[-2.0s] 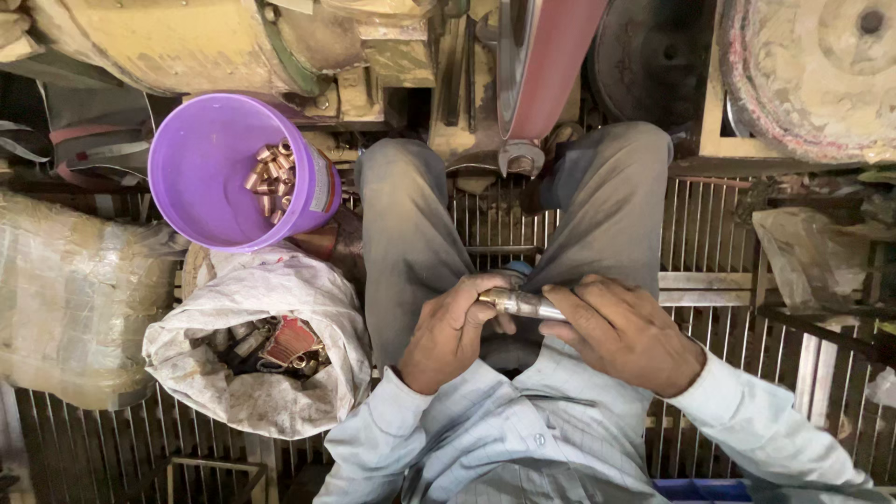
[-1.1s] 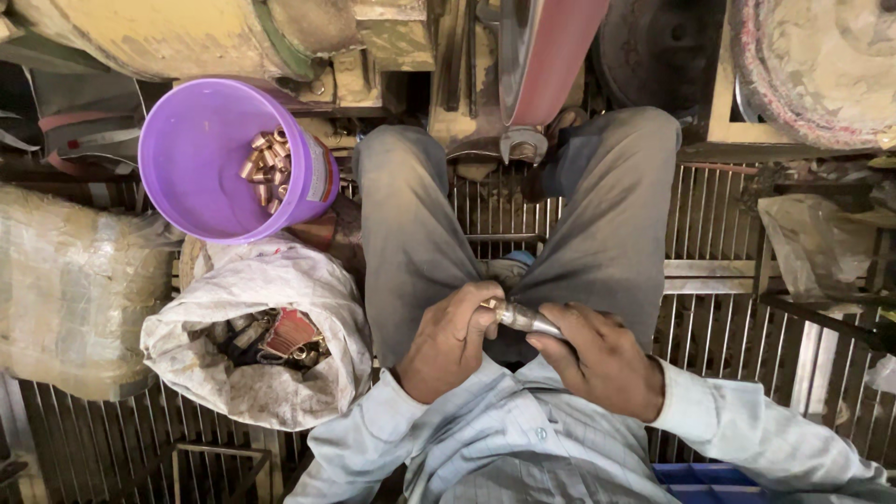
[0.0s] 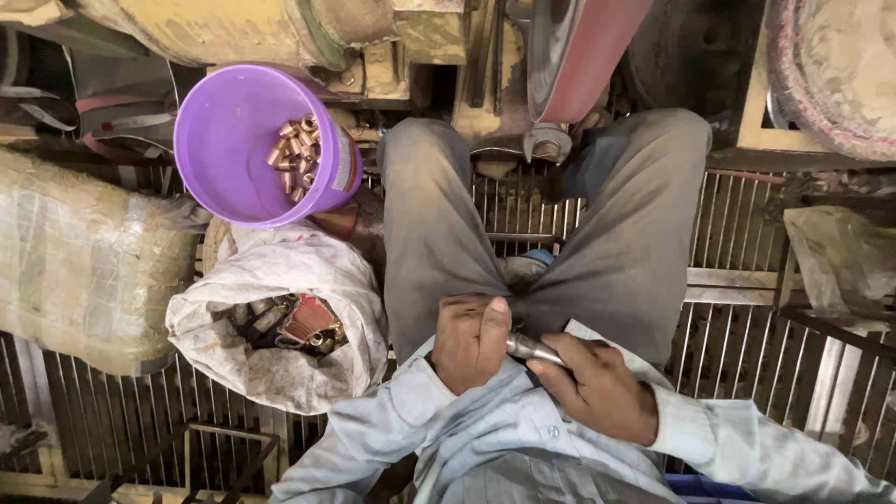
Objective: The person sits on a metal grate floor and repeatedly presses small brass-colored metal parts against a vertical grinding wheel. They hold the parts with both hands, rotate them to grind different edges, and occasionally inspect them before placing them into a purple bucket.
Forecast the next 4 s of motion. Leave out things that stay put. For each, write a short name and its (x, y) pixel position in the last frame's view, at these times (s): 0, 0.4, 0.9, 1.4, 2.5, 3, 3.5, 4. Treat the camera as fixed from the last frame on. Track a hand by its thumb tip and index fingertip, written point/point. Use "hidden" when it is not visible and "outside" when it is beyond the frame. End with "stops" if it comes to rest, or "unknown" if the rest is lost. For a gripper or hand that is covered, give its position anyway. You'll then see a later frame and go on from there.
silver metal holder rod: (532, 349) (519, 323) (532, 325) (513, 349) (535, 315) (566, 310) (607, 305) (599, 242)
small brass fitting: (500, 313) (498, 316) (507, 313) (497, 337) (503, 308) (531, 298) (567, 299) (565, 238)
red and yellow abrasive pad: (308, 318) (308, 318) (308, 318) (319, 300) (401, 334) (395, 330) (376, 315) (544, 251)
left hand: (500, 302)/(492, 337) (483, 282)/(508, 305) (271, 332)/(280, 322) (320, 310)/(300, 285) (401, 333)/(382, 300) (408, 353)/(385, 312) (387, 312)/(359, 285) (557, 254)/(564, 227)
right hand: (535, 369)/(544, 347) (537, 330)/(539, 339) (541, 343)/(542, 355) (527, 358)/(494, 353) (539, 334)/(537, 295) (574, 339)/(572, 296) (607, 322)/(616, 281) (615, 261)/(617, 228)

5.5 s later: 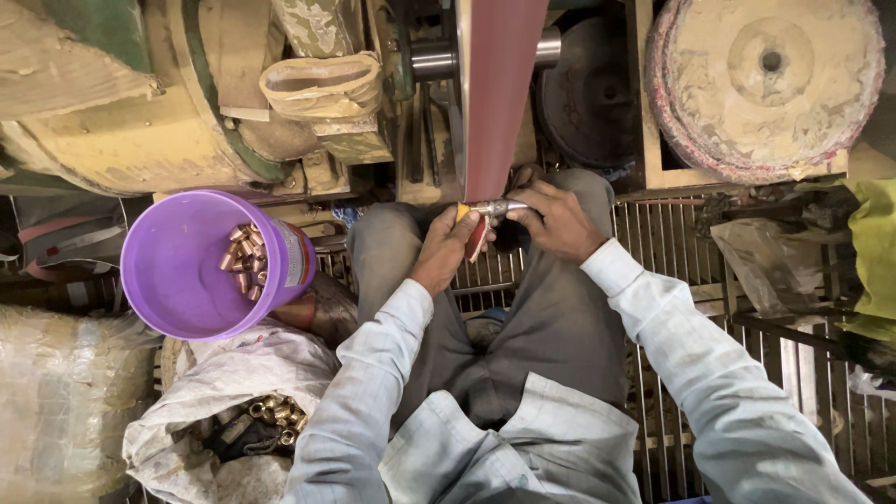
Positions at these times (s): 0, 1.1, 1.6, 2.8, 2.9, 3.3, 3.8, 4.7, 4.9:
silver metal holder rod: (504, 207) (503, 205) (499, 205) (509, 271) (505, 274) (495, 278) (489, 286) (524, 258) (509, 230)
small brass fitting: (479, 209) (479, 207) (477, 208) (484, 267) (481, 273) (469, 274) (467, 282) (492, 257) (485, 232)
red and yellow abrasive pad: (473, 230) (472, 230) (475, 230) (470, 287) (469, 293) (460, 298) (463, 304) (479, 276) (476, 250)
left hand: (474, 212)/(487, 214) (473, 210)/(490, 212) (475, 211)/(491, 215) (472, 265)/(488, 255) (469, 274)/(484, 261) (463, 282)/(476, 267) (461, 275)/(470, 270) (484, 269)/(495, 247) (479, 241)/(488, 224)
right hand: (510, 213)/(508, 198) (511, 212)/(508, 192) (515, 204)/(516, 205) (516, 284)/(519, 258) (512, 289)/(516, 265) (505, 297)/(509, 272) (491, 299)/(494, 278) (527, 273)/(528, 248) (522, 242)/(519, 219)

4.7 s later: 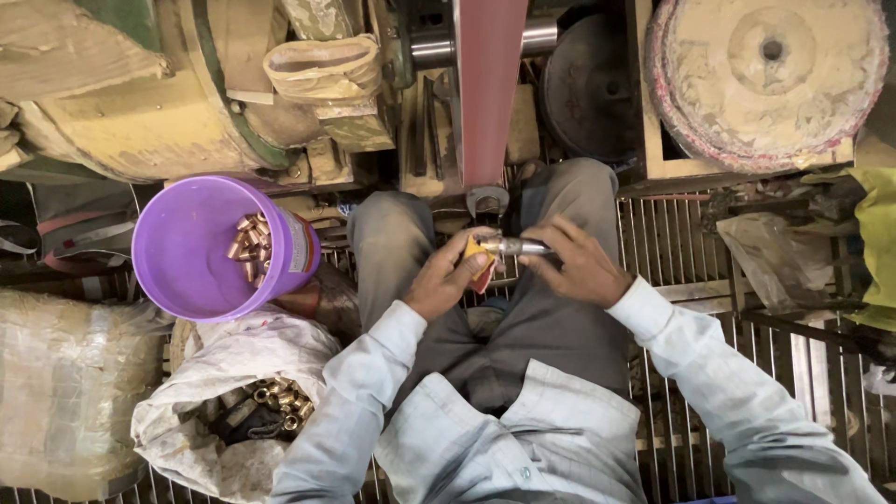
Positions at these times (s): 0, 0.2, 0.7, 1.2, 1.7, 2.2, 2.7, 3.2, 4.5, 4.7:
silver metal holder rod: (524, 246) (509, 219) (496, 194) (498, 195) (499, 198) (478, 308) (450, 364) (503, 327) (505, 200) (505, 200)
small brass fitting: (491, 245) (485, 221) (473, 196) (475, 197) (476, 199) (443, 305) hidden hidden hidden hidden
red and yellow abrasive pad: (479, 265) (477, 239) (472, 219) (474, 220) (477, 222) (433, 322) (453, 338) (475, 356) (498, 244) (497, 244)
left hand: (483, 257)/(495, 236) (479, 230)/(488, 215) (473, 201)/(488, 205) (473, 200)/(485, 203) (475, 201)/(488, 203) (420, 300)/(434, 287) (227, 431)/(216, 434) (494, 340)/(502, 318) (500, 210)/(506, 208) (500, 208)/(508, 208)
right hand: (527, 261)/(527, 237) (522, 231)/(518, 208) (514, 202)/(508, 182) (511, 199)/(510, 187) (513, 191)/(516, 201) (491, 321)/(490, 302) (467, 374)/(458, 364) (516, 340)/(513, 318) (518, 204)/(509, 185) (524, 203)/(510, 185)

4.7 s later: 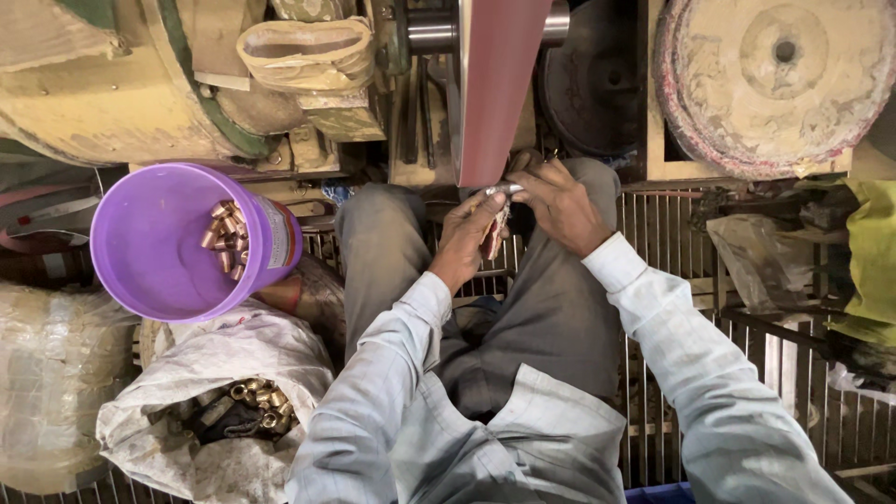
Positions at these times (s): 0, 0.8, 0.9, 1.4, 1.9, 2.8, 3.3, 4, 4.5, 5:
red and yellow abrasive pad: (494, 234) (494, 234) (494, 234) (497, 237) (494, 234) (495, 235) (493, 233) (494, 234) (495, 233) (498, 252)
left hand: (499, 197)/(507, 197) (495, 197)/(504, 203) (495, 198)/(505, 204) (496, 200)/(505, 199) (491, 198)/(501, 200) (493, 200)/(505, 200) (489, 199)/(502, 197) (491, 199)/(507, 204) (489, 199)/(505, 201) (496, 215)/(512, 222)
right hand: (525, 193)/(512, 173) (521, 188)/(513, 175) (519, 189)/(514, 175) (521, 201)/(513, 180) (520, 195)/(510, 177) (519, 194)/(515, 182) (516, 199)/(509, 177) (515, 189)/(516, 185) (516, 196)/(514, 179) (526, 195)/(524, 211)

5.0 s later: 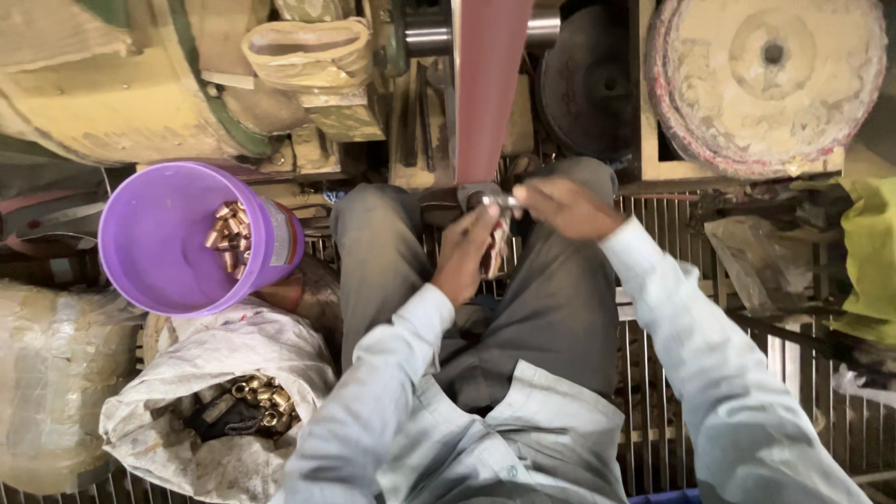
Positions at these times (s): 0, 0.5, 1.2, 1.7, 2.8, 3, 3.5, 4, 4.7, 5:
silver metal holder rod: (504, 202) (507, 323) (490, 325) (460, 314) (429, 354) (387, 407) (424, 409) (436, 407) (425, 408) (428, 403)
red and yellow abrasive pad: (496, 248) (456, 352) (259, 429) hidden (224, 430) (273, 460) (366, 440) (382, 446) (386, 436) (391, 413)
small brass fitting: hidden hidden hidden hidden hidden (287, 428) (392, 414) (403, 414) (399, 412) (406, 400)
left hand: (493, 211)/(509, 219) (506, 346)/(496, 306) (267, 406)/(268, 398) (293, 383)/(284, 374) (252, 415)/(239, 399) (296, 449)/(293, 416) (406, 442)/(397, 392) (405, 441)/(407, 393) (387, 401)/(407, 388) (396, 380)/(412, 386)
right hand: (522, 193)/(520, 209) (540, 310)/(507, 318) (495, 328)/(481, 324) (476, 321)/(470, 302) (436, 367)/(427, 340) (400, 423)/(387, 387) (441, 424)/(431, 390) (449, 424)/(443, 389) (446, 425)/(437, 396) (447, 423)/(436, 393)

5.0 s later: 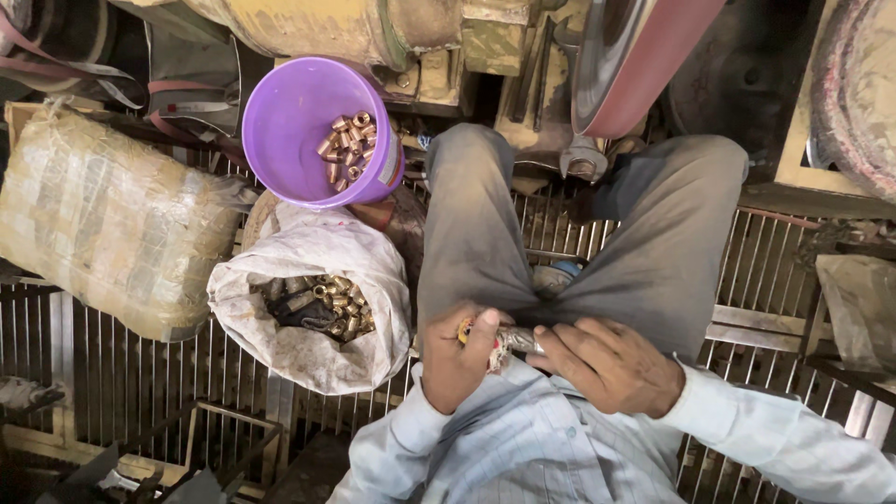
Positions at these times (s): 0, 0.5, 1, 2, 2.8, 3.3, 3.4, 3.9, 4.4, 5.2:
silver metal holder rod: (524, 340) (535, 348) (550, 317) (567, 372) (613, 289) (621, 267) (623, 265) (627, 254) (624, 210) (613, 159)
red and yellow abrasive pad: (482, 342) (476, 345) (475, 325) hidden (545, 292) (582, 290) (580, 291) (582, 256) (581, 220) (580, 180)
small brass fitting: (503, 331) (512, 320) (521, 310) hidden (580, 277) (589, 259) (591, 258) (596, 248) (597, 203) (589, 156)
left hand: (495, 312)/(506, 323) (501, 323)/(501, 331) (464, 283)/(498, 299) (541, 325)/(530, 347) (522, 250)/(532, 247) (567, 263)/(592, 242) (566, 275)/(587, 249) (580, 262)/(592, 226) (587, 209)/(596, 192) (586, 159)/(591, 172)
right hand: (538, 364)/(542, 328) (538, 380)/(548, 346) (560, 331)/(563, 310) (557, 385)/(571, 378) (612, 311)/(627, 281) (624, 284)/(636, 253) (624, 283)/(637, 253) (626, 275)/(642, 248) (627, 226)/(640, 196) (625, 168)/(634, 147)

